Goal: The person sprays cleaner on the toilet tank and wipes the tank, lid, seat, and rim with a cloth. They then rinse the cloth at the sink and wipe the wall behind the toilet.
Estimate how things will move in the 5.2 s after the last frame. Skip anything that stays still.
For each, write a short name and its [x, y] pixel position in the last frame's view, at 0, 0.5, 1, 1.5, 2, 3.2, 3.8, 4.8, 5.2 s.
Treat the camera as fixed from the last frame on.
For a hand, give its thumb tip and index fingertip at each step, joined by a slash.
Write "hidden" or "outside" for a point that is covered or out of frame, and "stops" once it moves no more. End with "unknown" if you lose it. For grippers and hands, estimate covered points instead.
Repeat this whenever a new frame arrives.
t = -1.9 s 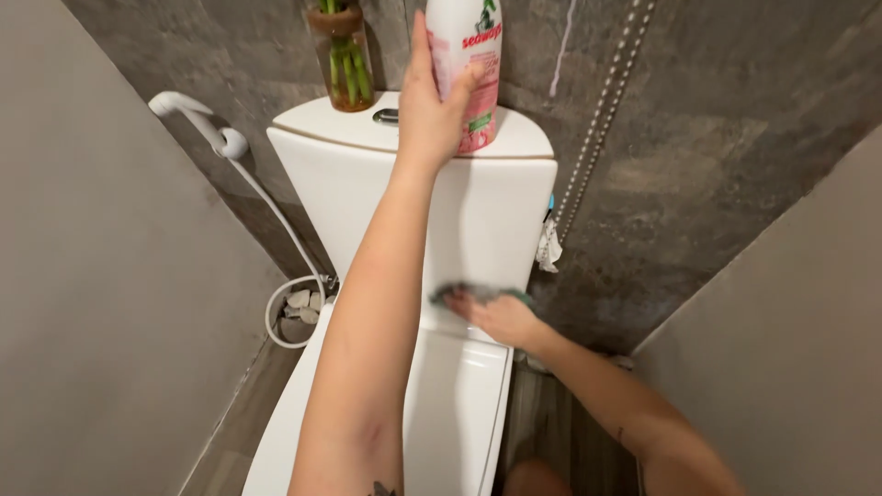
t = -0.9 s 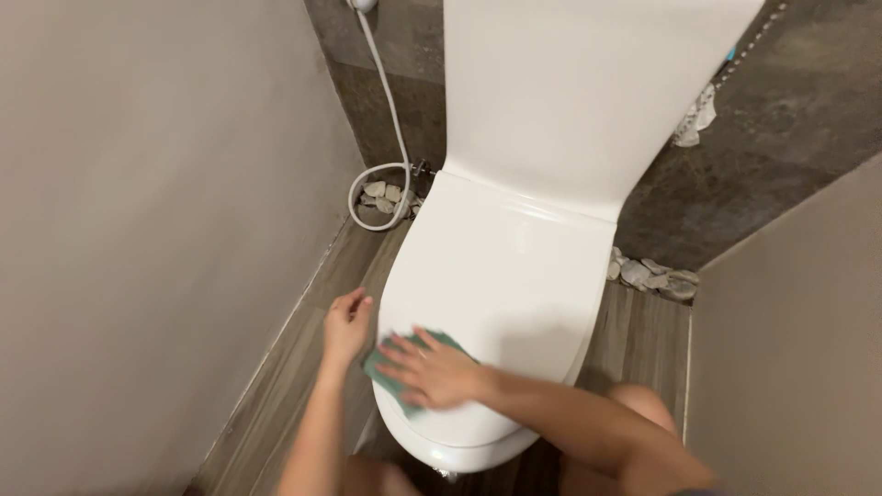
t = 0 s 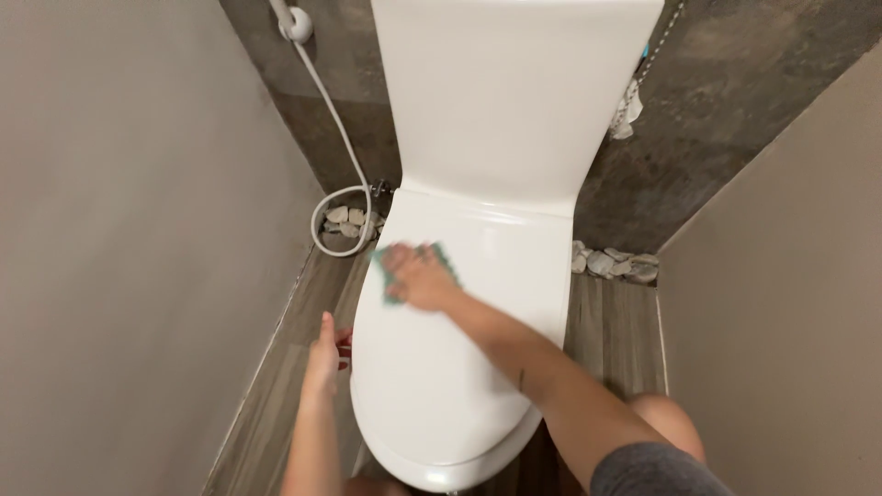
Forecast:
green cleaning cloth: [411, 270] [550, 236] [523, 233] [522, 269] [411, 264] [483, 247] [392, 402] [548, 105] [439, 29]
white toilet lid: [462, 328] [441, 302] [465, 83] [480, 75] [464, 116] stops
left hand: [326, 317]/[356, 335] [301, 283]/[330, 304] [361, 120]/[349, 91] [406, 149]/[412, 88] [385, 198]/[402, 142] [338, 294]/[342, 242] [321, 318]/[318, 268] [428, 221]/[430, 170] [356, 313]/[350, 268]
right hand: [390, 291]/[388, 257] [559, 241]/[553, 226] [544, 246]/[530, 228] [527, 289]/[521, 259] [391, 295]/[384, 285] [458, 281]/[460, 237] [386, 454]/[362, 436] [531, 139]/[534, 92] [389, 70]/outside

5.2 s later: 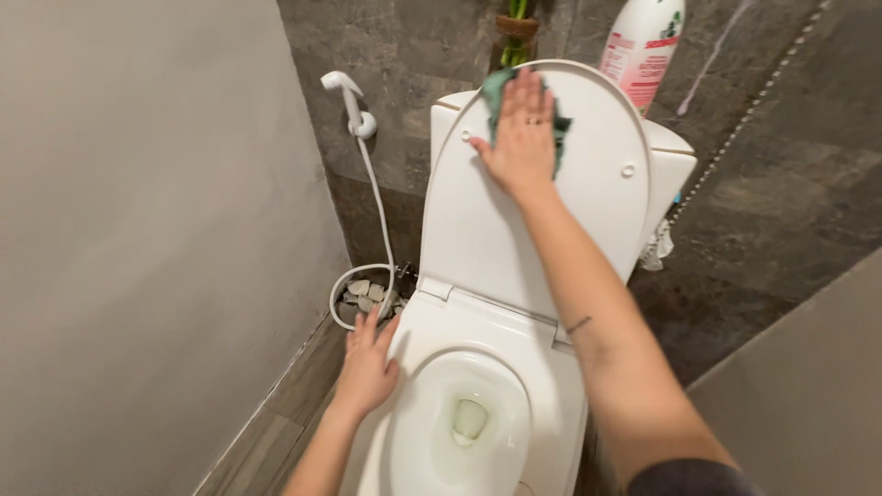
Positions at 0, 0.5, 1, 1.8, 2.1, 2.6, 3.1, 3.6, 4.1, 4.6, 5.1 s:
green cleaning cloth: [524, 113] [452, 268] [564, 295] [701, 218] [620, 144] [520, 103] [505, 117] [500, 302] [495, 293] [599, 258] [581, 357]
white toilet seat: [466, 413] [456, 419] [465, 420] [552, 209] [544, 191] [548, 199] stops
left hand: [391, 359]/[396, 313] [363, 413]/[354, 416] [368, 404]/[359, 421] [439, 181]/[443, 159] [453, 199]/[443, 159] [426, 276]/[435, 240] [403, 326]/[412, 294] [383, 355]/[390, 324] [404, 360]/[412, 330] [426, 342]/[438, 313] [407, 363]/[415, 334]
right hand: [472, 140]/[517, 82] [469, 288]/[458, 274] [583, 308]/[567, 290] [725, 231]/[732, 217] [636, 154]/[637, 125] [522, 128]/[520, 100] [493, 147]/[485, 129] [500, 327]/[496, 312] [498, 317]/[492, 300] [590, 286]/[595, 279] [580, 387]/[577, 357]

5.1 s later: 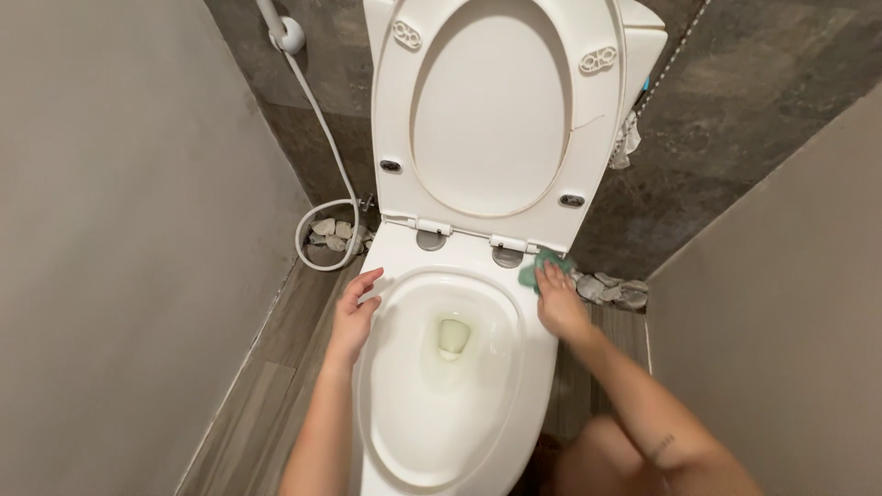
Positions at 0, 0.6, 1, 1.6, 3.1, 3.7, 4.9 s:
green cleaning cloth: [543, 269] [554, 296] [565, 245] [410, 235] [538, 378] [554, 345] outside
left hand: [379, 301]/[382, 272] [384, 302]/[387, 273] [396, 303]/[400, 275] [341, 318]/[338, 291] [424, 312]/[432, 284] [477, 310]/[488, 285] outside/[87, 445]
right hand: [545, 296]/[539, 270] [553, 311]/[550, 287] [558, 255]/[559, 250] [421, 257]/[409, 247] [554, 407]/[525, 384] [539, 368]/[542, 334] [265, 482]/[234, 476]

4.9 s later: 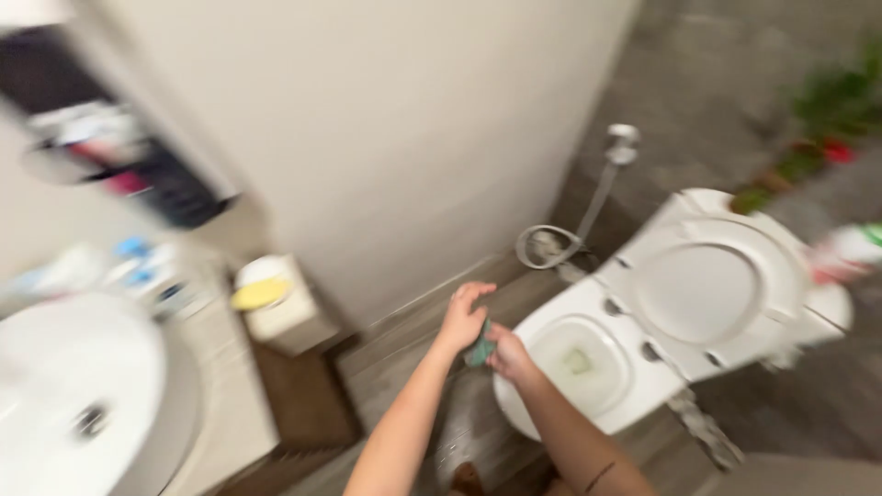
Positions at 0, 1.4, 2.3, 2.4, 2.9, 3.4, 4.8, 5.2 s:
green cleaning cloth: [480, 349] outside [85, 488] [130, 443] [126, 342] [121, 446] outside [86, 368]
left hand: [480, 309]/[492, 288] outside outside outside outside outside outside outside
right hand: [486, 329]/[474, 320] outside outside [139, 455]/[134, 455] [139, 345]/[148, 340] [127, 462]/[131, 461] outside [113, 376]/[116, 371]

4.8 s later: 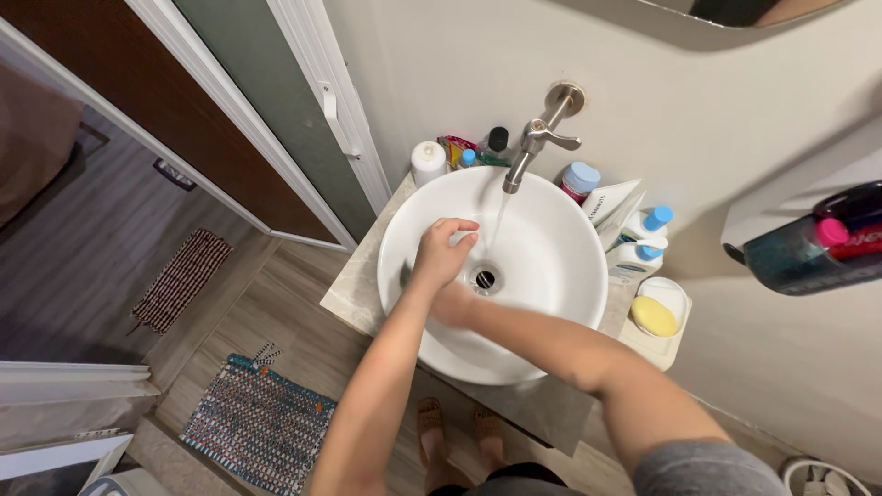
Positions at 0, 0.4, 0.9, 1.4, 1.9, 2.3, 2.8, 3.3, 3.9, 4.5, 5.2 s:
green cleaning cloth: [411, 280] [510, 245] [487, 225] [495, 227] [497, 234] [498, 234] [495, 239] [482, 240] [475, 239] [481, 252] [487, 238]
left hand: [472, 237]/[472, 228] [474, 245]/[476, 236] [470, 230]/[472, 222] [469, 223]/[470, 229] [490, 222]/[491, 208] [489, 212]/[495, 213] [488, 210]/[495, 202] [479, 208]/[487, 205] [467, 235]/[471, 230] [467, 240]/[472, 224] [472, 223]/[477, 211]
right hand: [431, 306]/[425, 298] [517, 270]/[517, 264] [488, 220]/[495, 207] [491, 207]/[507, 204] [490, 210]/[476, 202] [466, 188]/[482, 205] [486, 183]/[484, 200] [463, 220]/[472, 224] [487, 242]/[488, 233] [473, 219]/[460, 211] [516, 213]/[508, 205]

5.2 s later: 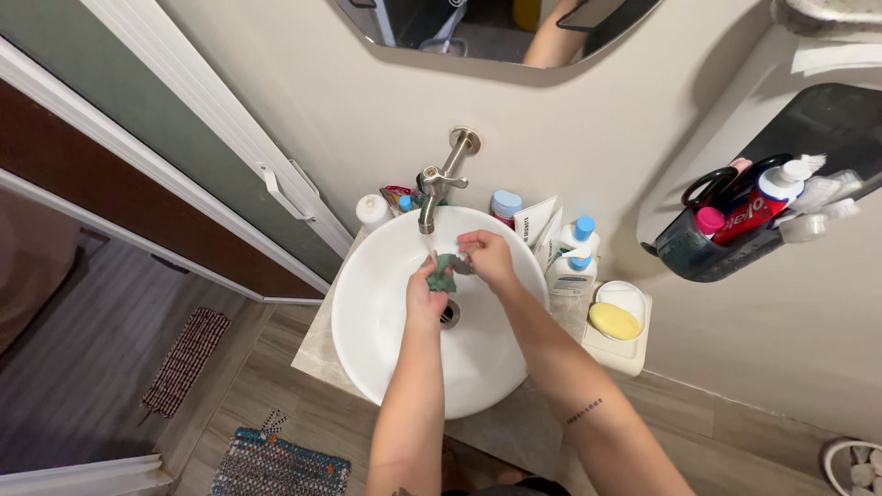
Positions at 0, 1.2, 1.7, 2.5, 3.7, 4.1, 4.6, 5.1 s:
left hand: [433, 259]/[437, 247] [431, 247]/[442, 236] [447, 255]/[435, 238] [446, 245]/[443, 242] [441, 253]/[447, 245] [417, 254]/[427, 264] [429, 254]/[441, 249] [425, 246]/[447, 250]
right hand: [464, 244]/[456, 238] [472, 239]/[465, 247] [474, 233]/[464, 242] [476, 231]/[464, 240] [454, 252]/[451, 257] [461, 247]/[457, 244] [469, 240]/[465, 244] [433, 252]/[446, 269]

